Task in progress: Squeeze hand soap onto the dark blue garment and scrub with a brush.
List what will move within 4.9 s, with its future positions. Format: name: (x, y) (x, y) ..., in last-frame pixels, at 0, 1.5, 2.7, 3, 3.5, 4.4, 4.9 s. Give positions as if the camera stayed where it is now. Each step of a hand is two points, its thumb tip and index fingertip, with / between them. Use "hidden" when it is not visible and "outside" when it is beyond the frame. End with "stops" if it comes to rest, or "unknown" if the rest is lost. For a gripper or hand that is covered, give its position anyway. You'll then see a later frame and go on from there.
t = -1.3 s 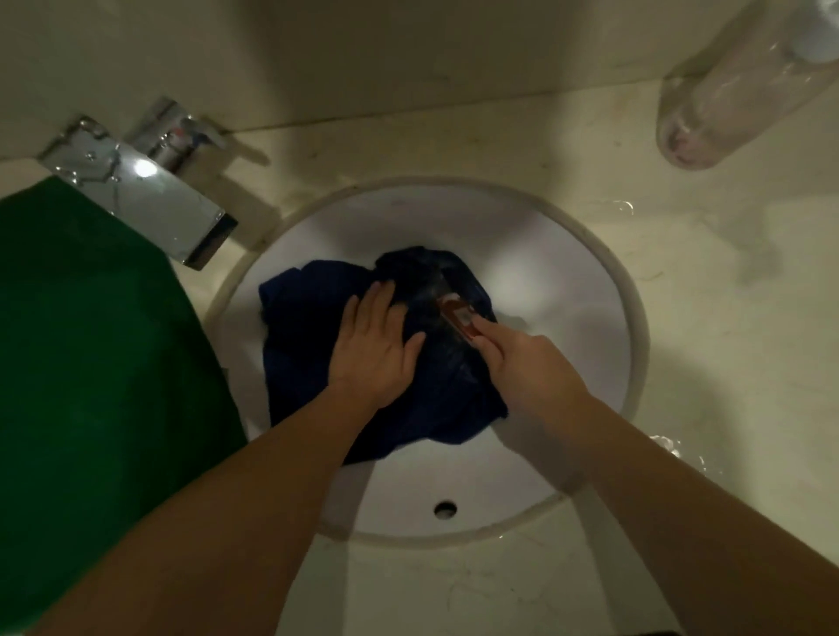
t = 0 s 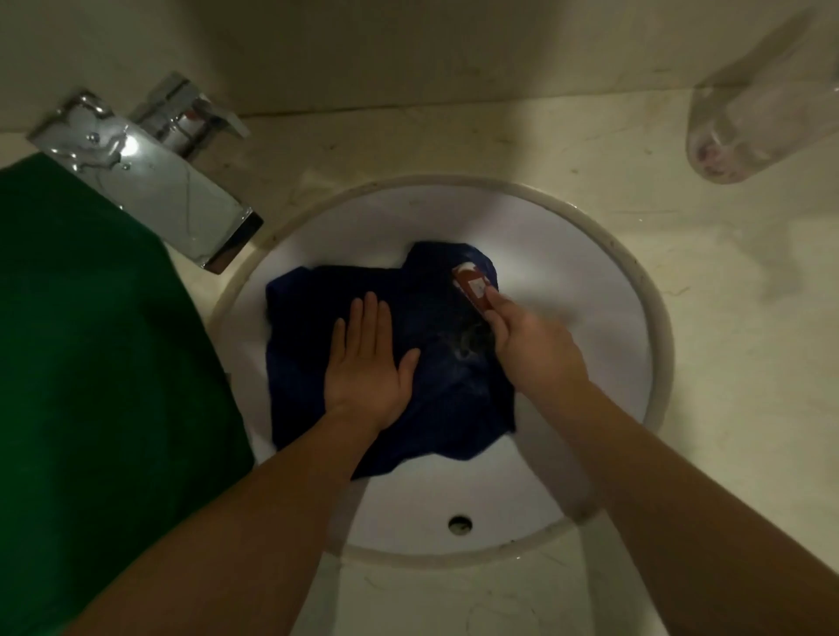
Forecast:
dark blue garment: (391, 357) (392, 333) (404, 352) (404, 355) (407, 352) (406, 358) (434, 356)
red scrub brush with white bristles: (496, 312) (477, 395) (436, 320) (472, 300) (433, 346) (477, 304) (608, 168)
left hand: (409, 348)/(373, 304) (428, 416)/(372, 356) (426, 419)/(388, 367) (395, 392)/(344, 353) (392, 391)/(334, 337) (396, 396)/(342, 341) (538, 253)/(484, 254)
right hand: (487, 307)/(479, 279) (462, 404)/(436, 356) (421, 339)/(394, 294) (441, 317)/(423, 272) (414, 341)/(401, 316) (468, 304)/(471, 270) (589, 175)/(599, 147)

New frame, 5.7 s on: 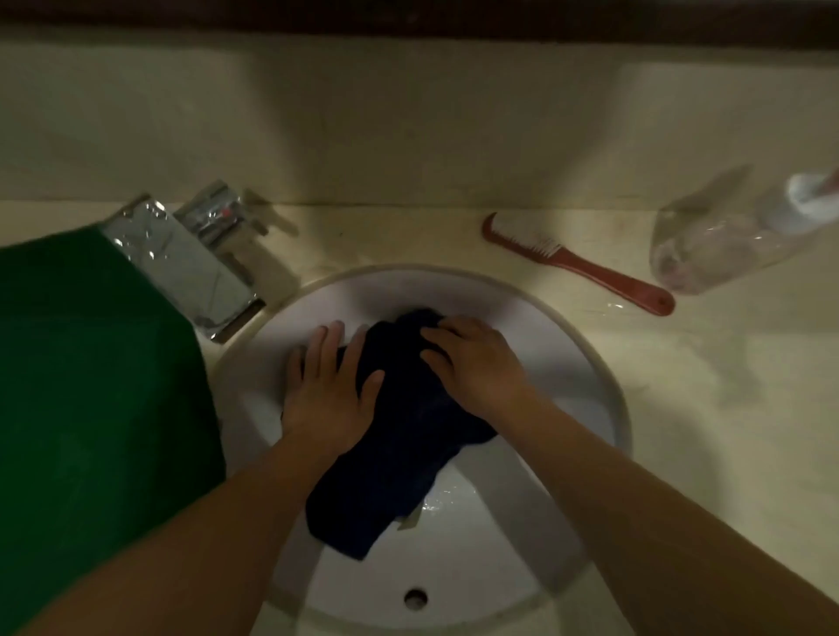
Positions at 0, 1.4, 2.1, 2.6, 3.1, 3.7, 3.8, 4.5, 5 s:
dark blue garment: (400, 426) (480, 298) (427, 436) (439, 450) stops
red scrub brush with white bristles: (577, 265) (577, 265) (577, 265) (576, 263) (564, 274) (606, 315) (611, 310) (678, 295) (686, 293)
left hand: (375, 369)/(354, 333) (433, 244)/(393, 133) (417, 446)/(403, 379) (582, 304)/(549, 276) (565, 280)/(548, 264) (656, 259)/(645, 257) (678, 269)/(659, 239) (763, 290)/(752, 211) (767, 288)/(772, 207)
right hand: (428, 349)/(429, 335) (584, 219)/(595, 241) (487, 435)/(496, 438) (613, 280)/(606, 288) (573, 289)/(590, 292) (730, 288)/(698, 276) outside/(812, 237) outside outside

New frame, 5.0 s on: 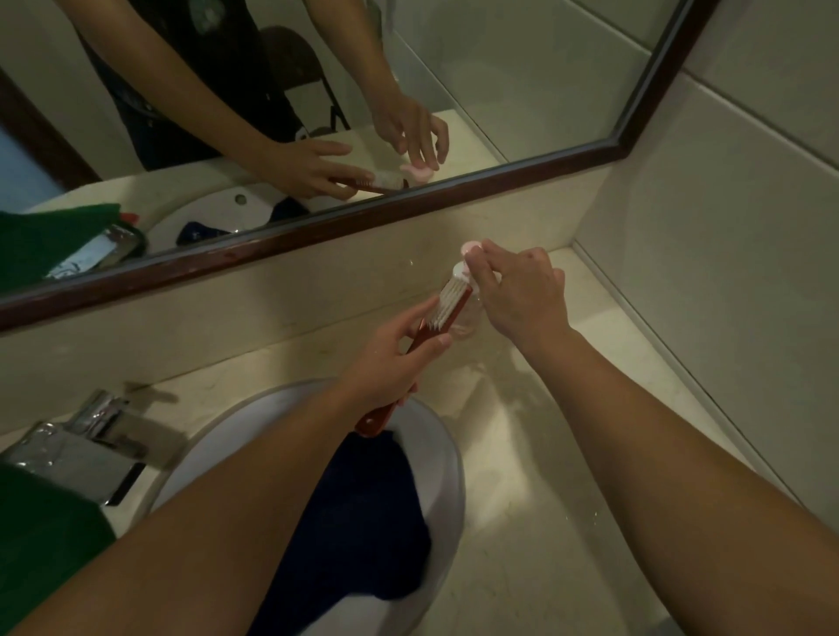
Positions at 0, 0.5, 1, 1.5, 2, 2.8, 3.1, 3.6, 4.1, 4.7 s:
dark blue garment: (357, 527) (357, 527) (357, 527) (357, 527) (332, 526) (330, 522) (333, 522) (330, 505) stops
red scrub brush with white bristles: (418, 350) (424, 347) (360, 412) (307, 525) (331, 508) (332, 488) (365, 474) (308, 503) (336, 496) (364, 473)
left hand: (443, 336)/(434, 292) (456, 329)/(446, 286) (382, 396)/(365, 341) (306, 517)/(305, 472) (288, 502)/(288, 477) (278, 519)/(251, 488) (275, 515)/(248, 486) (268, 522)/(238, 497) (303, 521)/(272, 490) (277, 533)/(248, 497)
right hand: (479, 249)/(475, 250) (478, 262)/(475, 255) (406, 345)/(421, 338) (327, 497)/(309, 501) (335, 480)/(330, 486) (328, 485)/(321, 456) (358, 470)/(354, 438) (307, 498)/(298, 459) (346, 484)/(331, 453) (348, 473)/(339, 441)

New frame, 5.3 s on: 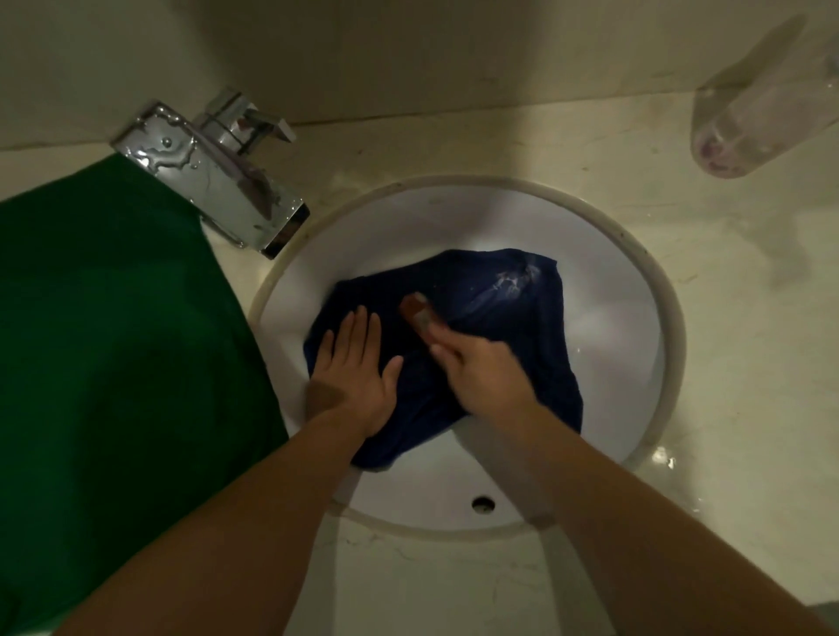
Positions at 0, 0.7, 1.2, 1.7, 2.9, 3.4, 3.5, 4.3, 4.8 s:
red scrub brush with white bristles: (451, 348) (472, 335) (446, 360) (534, 341) (493, 331) (548, 317) (510, 322) (469, 356) (463, 344)
left hand: (394, 354)/(368, 310) (395, 352)/(362, 313) (394, 354)/(363, 318) (394, 353)/(369, 313) (394, 342)/(365, 304) (395, 346)/(369, 304) (396, 348)/(370, 304) (402, 355)/(373, 307) (411, 337)/(383, 303)
right hand: (455, 335)/(445, 308) (451, 336)/(439, 299) (452, 343)/(443, 325) (523, 326)/(519, 312) (482, 314)/(470, 281) (530, 309)/(525, 283) (495, 317)/(487, 280) (457, 342)/(448, 315) (462, 331)/(451, 295)

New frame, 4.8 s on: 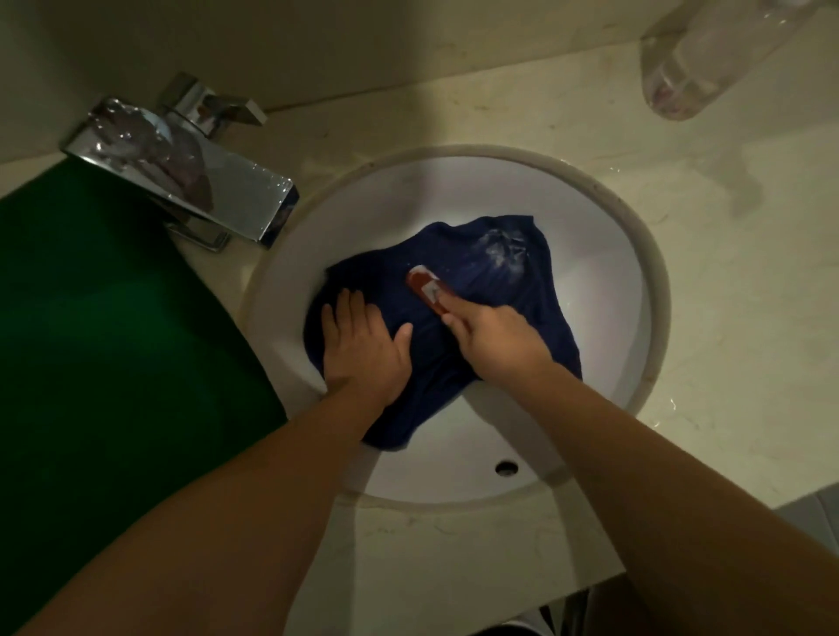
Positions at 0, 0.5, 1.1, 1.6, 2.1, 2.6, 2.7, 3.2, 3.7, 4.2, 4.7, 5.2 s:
red scrub brush with white bristles: (459, 317) (538, 281) (464, 329) (532, 318) (511, 314) (523, 313) (523, 288) (537, 300) (508, 303) (479, 327) (481, 336) (546, 310)
left hand: (404, 321)/(369, 292) (394, 316)/(362, 279) (405, 325)/(366, 287) (424, 358)/(370, 304) (436, 369)/(368, 303) (416, 340)/(361, 294) (413, 336)/(361, 290) (394, 321)/(356, 284) (405, 337)/(370, 295) (424, 363)/(377, 312) (407, 346)/(361, 304) (406, 346)/(363, 303)
right hand: (456, 305)/(438, 271) (531, 269)/(528, 248) (453, 343)/(434, 285) (521, 300)/(513, 279) (497, 307)/(483, 273) (514, 299)/(506, 275) (511, 283)/(506, 258) (519, 291)/(512, 272) (494, 297)/(489, 280) (460, 330)/(439, 297) (477, 331)/(457, 305) (530, 302)/(523, 288)

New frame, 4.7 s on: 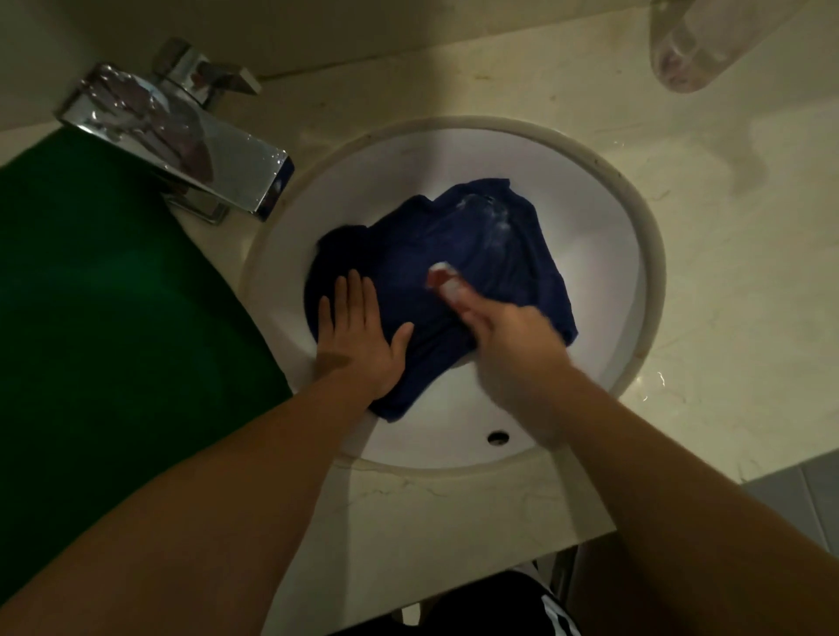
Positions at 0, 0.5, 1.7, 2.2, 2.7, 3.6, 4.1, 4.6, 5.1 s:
red scrub brush with white bristles: (477, 312) (543, 287) (554, 300) (542, 283) (511, 252) (470, 317) (499, 327) (570, 293) (564, 290)
left hand: (404, 321)/(360, 279) (404, 321)/(362, 278) (404, 321)/(361, 280) (404, 321)/(362, 280) (399, 299)/(360, 256) (398, 292)/(360, 263) (415, 319)/(387, 285) (398, 318)/(375, 280) (404, 314)/(378, 280)
right hand: (473, 307)/(454, 281) (526, 279)/(521, 265) (535, 289)/(531, 290) (530, 270)/(526, 262) (478, 254)/(474, 234) (462, 307)/(438, 282) (500, 315)/(486, 303) (555, 300)/(553, 291) (536, 279)/(528, 266)

